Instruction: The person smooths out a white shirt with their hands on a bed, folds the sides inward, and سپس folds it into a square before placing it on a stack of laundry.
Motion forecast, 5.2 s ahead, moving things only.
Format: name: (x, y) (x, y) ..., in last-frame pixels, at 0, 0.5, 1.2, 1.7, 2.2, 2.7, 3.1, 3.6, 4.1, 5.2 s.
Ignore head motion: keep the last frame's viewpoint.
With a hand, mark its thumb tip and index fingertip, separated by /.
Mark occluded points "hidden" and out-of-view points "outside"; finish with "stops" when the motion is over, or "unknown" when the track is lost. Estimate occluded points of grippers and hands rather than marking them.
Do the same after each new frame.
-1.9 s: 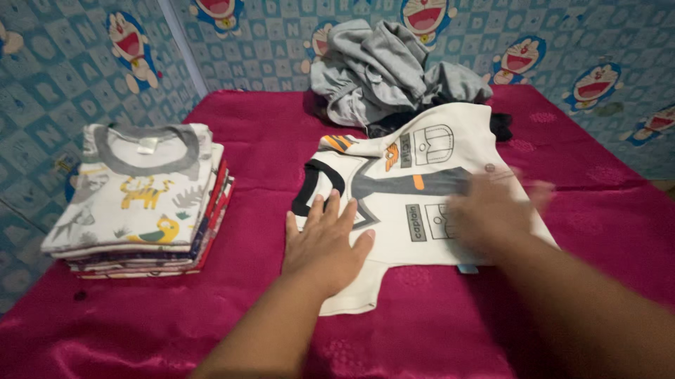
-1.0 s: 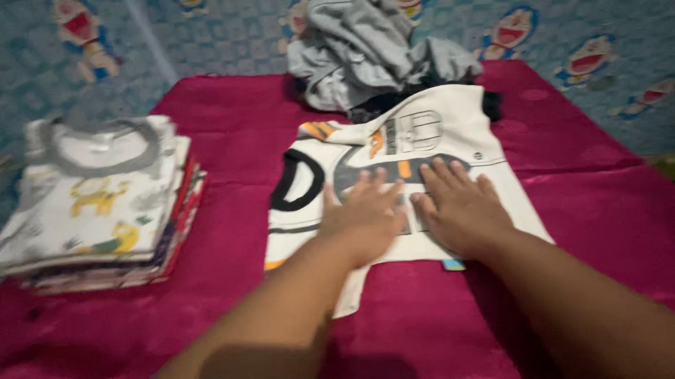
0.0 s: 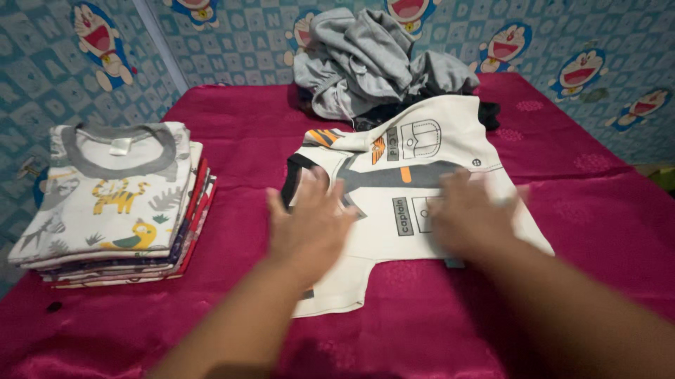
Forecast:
left hand: (350, 211)/(335, 181) (320, 300)/(311, 215) (309, 225)/(294, 186) (356, 215)/(343, 182) (384, 186)/(379, 164) (371, 188)/(363, 173) (323, 216)/(307, 185) (328, 226)/(312, 194) (367, 236)/(356, 200) (360, 211)/(352, 179)
right hand: (430, 203)/(444, 176) (354, 280)/(378, 201) (459, 196)/(480, 170) (419, 204)/(428, 172) (399, 188)/(400, 162) (431, 179)/(446, 157) (464, 197)/(480, 174) (447, 209)/(461, 178) (424, 224)/(430, 191) (437, 202)/(436, 178)

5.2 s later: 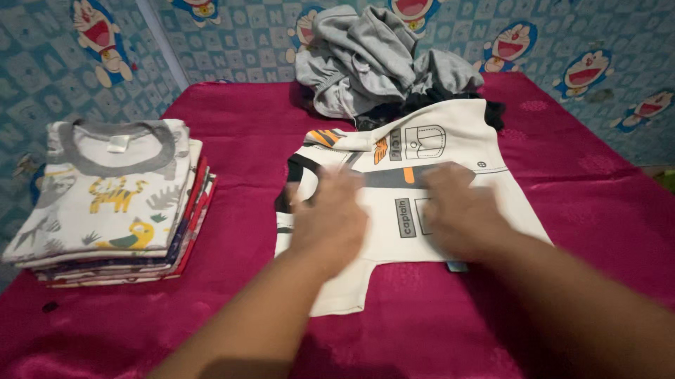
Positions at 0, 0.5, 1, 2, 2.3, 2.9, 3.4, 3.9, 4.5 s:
left hand: (359, 214)/(351, 181) (355, 194)/(343, 171) (330, 179)/(322, 159) (381, 239)/(371, 203) (314, 238)/(301, 204) (316, 240)/(300, 204) (343, 249)/(327, 212) (372, 234)/(352, 197) (375, 229)/(362, 192)
right hand: (438, 205)/(436, 180) (448, 180)/(460, 166) (450, 171)/(461, 152) (406, 227)/(412, 193) (472, 216)/(485, 191) (478, 215)/(493, 192) (445, 230)/(453, 204) (412, 231)/(422, 196) (422, 221)/(433, 187)

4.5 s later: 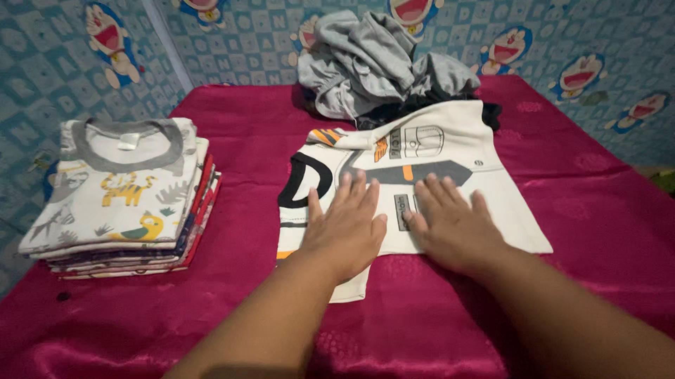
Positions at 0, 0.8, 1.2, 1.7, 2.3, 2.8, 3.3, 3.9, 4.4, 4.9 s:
white pilot-print T-shirt: (403, 182) (403, 182) (403, 182) (403, 182) (403, 182) (403, 182) (401, 179) (402, 180) (400, 181) (389, 196)
left hand: (374, 216)/(362, 182) (379, 194)/(371, 166) (343, 171)/(325, 152) (392, 217)/(380, 186) (383, 238)/(372, 201) (336, 238)/(323, 203) (294, 214)/(271, 197) (296, 205)/(285, 191) (292, 213)/(290, 184) (275, 222)/(276, 212)
right hand: (420, 210)/(431, 178) (404, 188)/(403, 163) (450, 167)/(460, 152) (414, 208)/(419, 179) (408, 223)/(417, 191) (451, 218)/(466, 198) (497, 202)/(527, 198) (501, 205)/(506, 158) (489, 208)/(487, 163) (491, 212)/(486, 198)

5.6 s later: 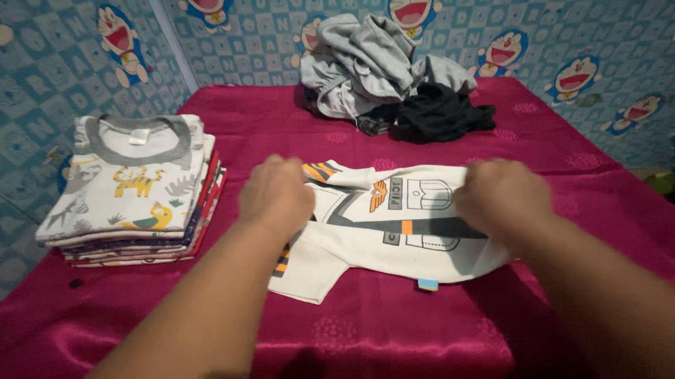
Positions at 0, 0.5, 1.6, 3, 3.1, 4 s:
left hand: (300, 188)/(299, 176) (325, 169)/(308, 164) (369, 192)/(360, 172) (340, 168)/(328, 151) (362, 176)/(356, 156) (389, 200)/(379, 175)
right hand: (466, 196)/(474, 189) (407, 196)/(412, 184) (384, 202)/(391, 174) (393, 204)/(395, 176) (394, 205)/(395, 176) (392, 210)/(397, 181)

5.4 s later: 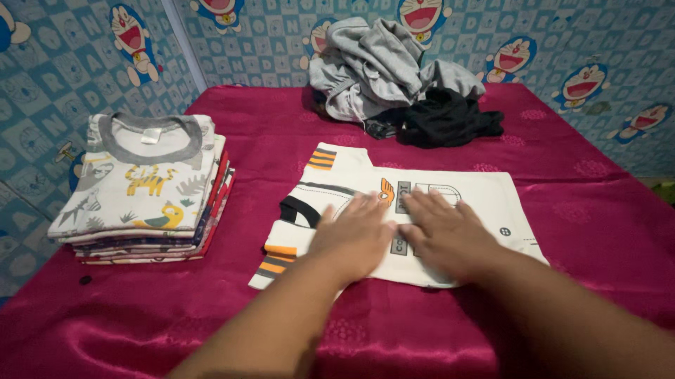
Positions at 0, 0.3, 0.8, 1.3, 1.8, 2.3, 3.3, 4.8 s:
left hand: (388, 226)/(380, 202) (339, 212)/(327, 191) (345, 217)/(329, 190) (392, 210)/(379, 186) (379, 197)/(367, 173) (348, 171)/(329, 153) (381, 220)/(369, 193) (334, 212)/(315, 188)
right hand: (413, 230)/(413, 199) (469, 205)/(491, 183) (440, 219)/(446, 193) (402, 217)/(405, 187) (439, 203)/(448, 177) (421, 206)/(424, 179) (410, 222)/(420, 190) (461, 213)/(476, 187)

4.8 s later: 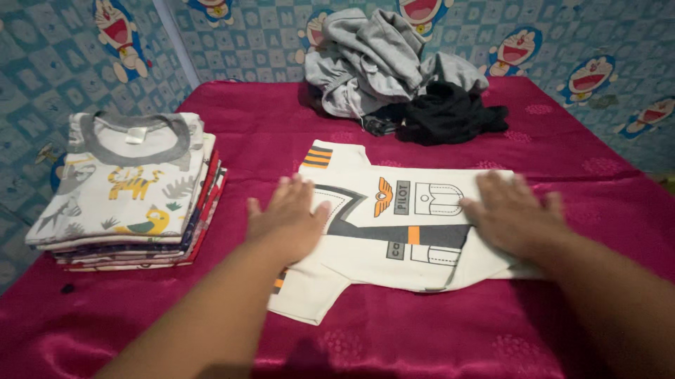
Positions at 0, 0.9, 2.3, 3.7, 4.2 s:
white pilot-print T-shirt: (399, 225) (403, 223) (385, 144) (390, 204) (396, 194)
left hand: (329, 204)/(308, 178) (315, 165)/(299, 153) (303, 162)/(305, 168) (305, 189)/(286, 174) (308, 179)/(283, 172)
right hand: (462, 201)/(478, 173) (484, 179)/(491, 164) (490, 176)/(504, 159) (448, 188)/(462, 169) (477, 165)/(515, 161)

